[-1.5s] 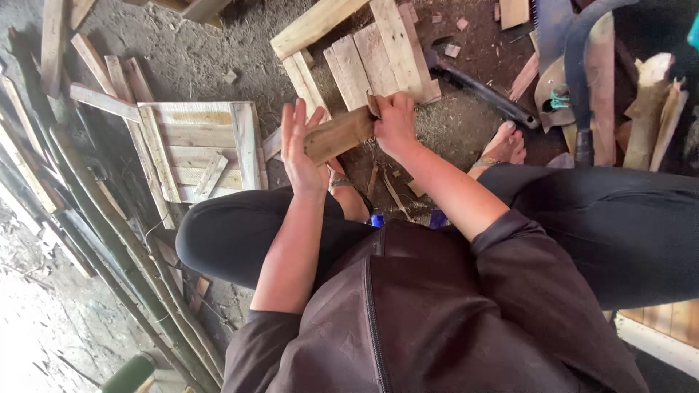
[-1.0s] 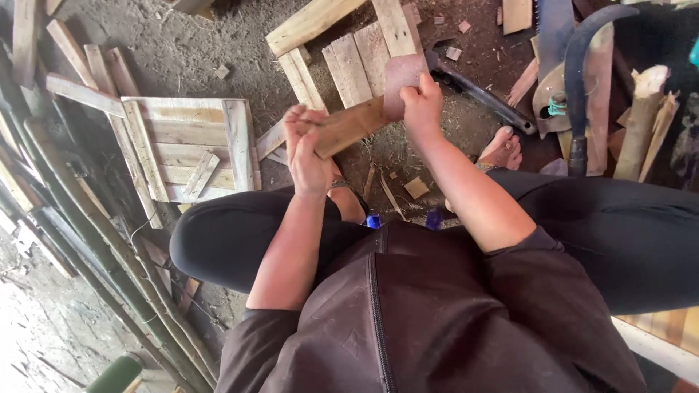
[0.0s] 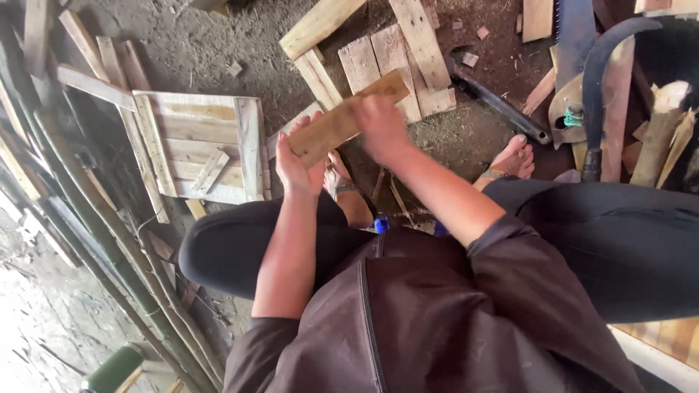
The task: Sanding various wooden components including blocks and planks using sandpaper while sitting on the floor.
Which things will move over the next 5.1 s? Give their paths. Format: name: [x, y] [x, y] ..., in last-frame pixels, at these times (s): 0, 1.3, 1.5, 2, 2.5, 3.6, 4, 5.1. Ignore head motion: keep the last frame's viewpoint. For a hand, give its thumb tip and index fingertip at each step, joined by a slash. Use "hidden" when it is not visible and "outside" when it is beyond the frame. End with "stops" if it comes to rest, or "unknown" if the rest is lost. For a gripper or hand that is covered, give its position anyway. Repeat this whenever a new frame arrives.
short wooden plank: [345, 119] [344, 117] [338, 121] [327, 136] [344, 121] [341, 125] [341, 123] [345, 130]
folded reddish-brown sandpaper: [360, 107] [342, 140] [355, 133] [360, 109] [365, 125] [358, 139] [344, 119] [353, 98]
left hand: [280, 134]/[304, 119] [290, 139]/[310, 120] [291, 137]/[311, 116] [293, 133]/[316, 117] [297, 131]/[315, 110] [284, 138]/[303, 116] [283, 132]/[295, 113] [308, 142]/[331, 141]
right hand: [363, 118]/[352, 98] [341, 181]/[329, 140] [368, 151]/[353, 120] [357, 131]/[366, 106] [363, 138]/[356, 126] [366, 135]/[364, 127] [355, 137]/[351, 135] [357, 101]/[357, 116]

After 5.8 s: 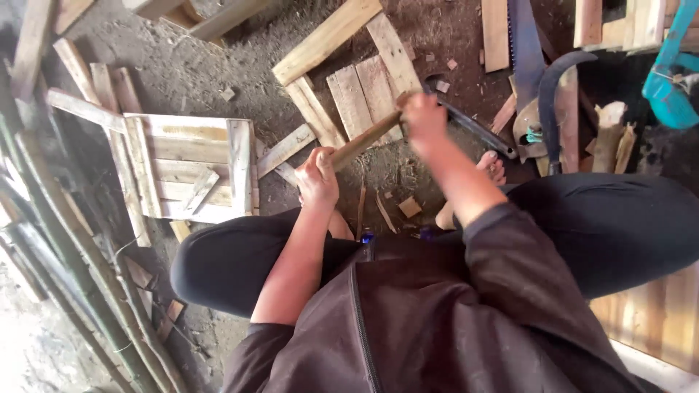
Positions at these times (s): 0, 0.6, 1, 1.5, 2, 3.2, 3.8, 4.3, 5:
short wooden plank: [366, 139] [344, 140] [355, 135] [354, 140] [346, 135] [350, 140] [356, 142] [365, 151] [355, 132]
folded reddish-brown sandpaper: [406, 102] [380, 110] [325, 166] [394, 124] [312, 172] [393, 114] [343, 168] [337, 126] [328, 128]
left hand: [322, 152]/[335, 154] [298, 136]/[309, 117] [307, 136]/[309, 112] [303, 137]/[312, 119] [297, 136]/[302, 116] [343, 163]/[323, 119] [404, 176]/[379, 124] [415, 177]/[393, 135] [360, 149]/[360, 110]
right hand: [410, 108]/[405, 105] [385, 129]/[380, 115] [336, 188]/[328, 181] [403, 143]/[398, 124] [325, 193]/[309, 173] [389, 129]/[387, 115] [335, 192]/[323, 163] [335, 133]/[322, 100] [328, 128]/[310, 100]

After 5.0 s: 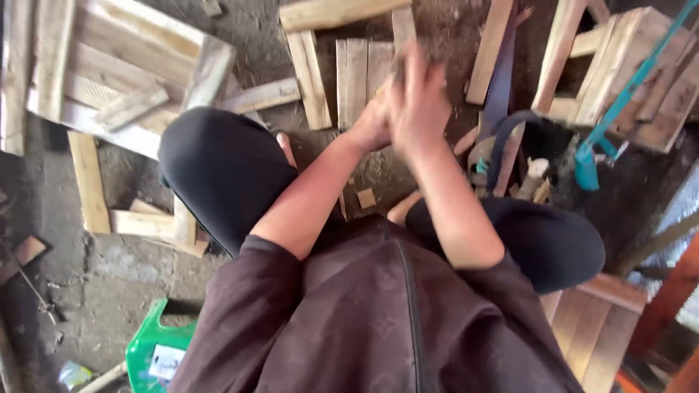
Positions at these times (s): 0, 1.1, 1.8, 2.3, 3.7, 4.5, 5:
short wooden plank: [388, 96] [374, 96] [374, 82] [377, 91] [392, 112] [395, 118] [397, 122]
folded reddish-brown sandpaper: [401, 71] [378, 86] [387, 70] [386, 80] [432, 117] [430, 165] [427, 166]
left hand: [385, 113]/[401, 79] [387, 118]/[401, 108] [389, 106]/[397, 99] [383, 101]/[389, 102] [382, 113]/[398, 106] [385, 118]/[397, 111] [389, 118]/[399, 116]
right hand: [396, 72]/[407, 36] [377, 94]/[368, 65] [376, 84]/[372, 53] [380, 89]/[373, 65] [418, 118]/[441, 78] [409, 130]/[408, 129] [416, 128]/[410, 133]

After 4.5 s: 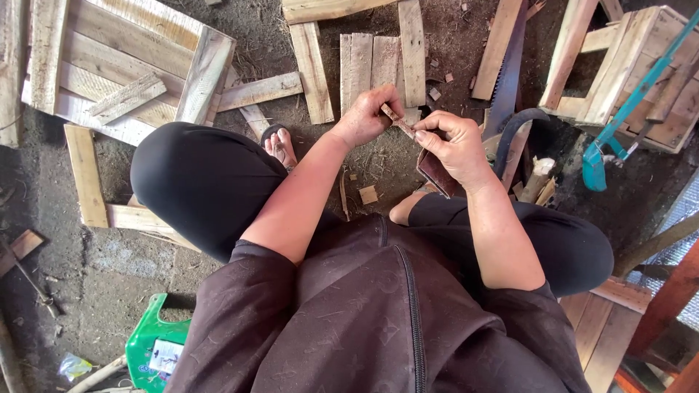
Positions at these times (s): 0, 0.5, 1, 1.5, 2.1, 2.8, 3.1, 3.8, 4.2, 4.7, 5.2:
short wooden plank: [399, 121] [400, 126] [397, 125] [402, 118] [388, 112] [379, 94] [373, 78] [377, 93] [385, 103] [383, 94] [392, 93]
folded reddish-brown sandpaper: [436, 172] [433, 175] [451, 150] [422, 133] [395, 119] [420, 78] [396, 62] [375, 99] [362, 93] [382, 93] [365, 83]
left hand: [388, 120]/[400, 113] [391, 120]/[403, 118] [391, 120]/[401, 118] [397, 121]/[403, 110] [387, 120]/[396, 111] [392, 103]/[395, 67] [375, 110]/[382, 65] [359, 61]/[373, 47] [369, 81]/[380, 65] [371, 107]/[378, 87] [360, 112]/[356, 112]
right hand: [414, 136]/[412, 134] [421, 134]/[415, 139] [454, 96]/[442, 110] [407, 103]/[403, 111] [385, 130]/[389, 94] [414, 80]/[424, 40] [388, 69]/[401, 30] [376, 94]/[373, 83] [369, 92]/[369, 80] [364, 111]/[396, 77] [364, 95]/[362, 71]

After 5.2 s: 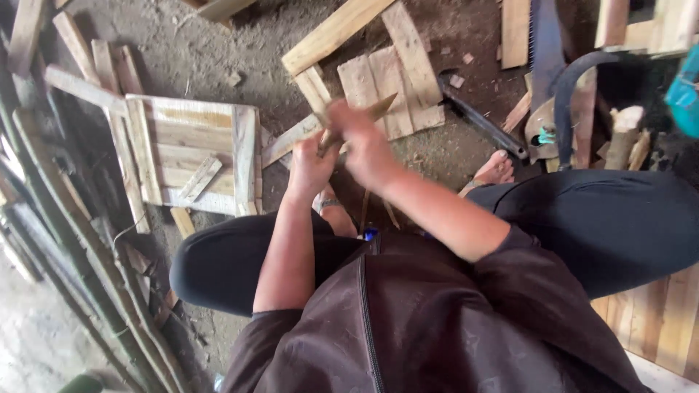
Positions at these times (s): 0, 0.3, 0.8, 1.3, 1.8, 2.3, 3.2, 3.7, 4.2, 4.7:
short wooden plank: [366, 115] [355, 128] [339, 138] [350, 127] [318, 106] [337, 117] [339, 127] [342, 127] [357, 125] [355, 142]
folded reddish-brown sandpaper: [332, 120] [391, 111] [343, 127] [398, 105] [396, 94] [395, 82] [383, 127] [349, 148] [406, 116] [382, 109]
left hand: [340, 146]/[338, 147] [334, 153]/[334, 146] [331, 159]/[337, 144] [328, 153]/[323, 120] [326, 130]/[282, 84] [319, 125]/[281, 86] [299, 123]/[294, 119] [295, 116]/[293, 117] [316, 123]/[322, 128] [342, 165]/[328, 168]
right hand: [337, 130]/[323, 113] [400, 123]/[386, 111] [347, 133]/[330, 132] [396, 116]/[398, 87] [343, 156]/[319, 134] [398, 98]/[391, 69] [378, 147]/[381, 117] [357, 151]/[346, 131] [404, 125]/[405, 118] [383, 136]/[377, 118]

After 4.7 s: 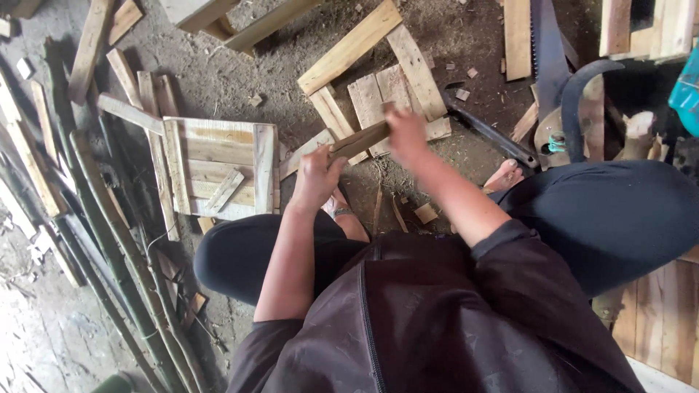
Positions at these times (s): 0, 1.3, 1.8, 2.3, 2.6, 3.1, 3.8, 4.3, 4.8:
short wooden plank: [360, 140] [353, 148] [361, 140] [358, 137] [355, 136] [343, 136] stops
folded reddish-brown sandpaper: [390, 111] [372, 129] [401, 115] [415, 116] [393, 116] [337, 155] [331, 158] [399, 123] [392, 127]
left hand: [348, 163]/[336, 165] [337, 169]/[339, 155] [337, 167]/[337, 153] [332, 169]/[328, 161] [327, 146]/[331, 127] [285, 132]/[301, 114] [291, 133]/[310, 113] [294, 128]/[307, 124] [283, 141]/[289, 148]
right hand: [392, 137]/[385, 120] [378, 137]/[377, 136] [403, 128]/[402, 124] [423, 122]/[420, 122] [398, 125]/[394, 120] [341, 167]/[332, 153] [331, 175]/[325, 157] [399, 135]/[405, 113] [399, 118]/[398, 116]

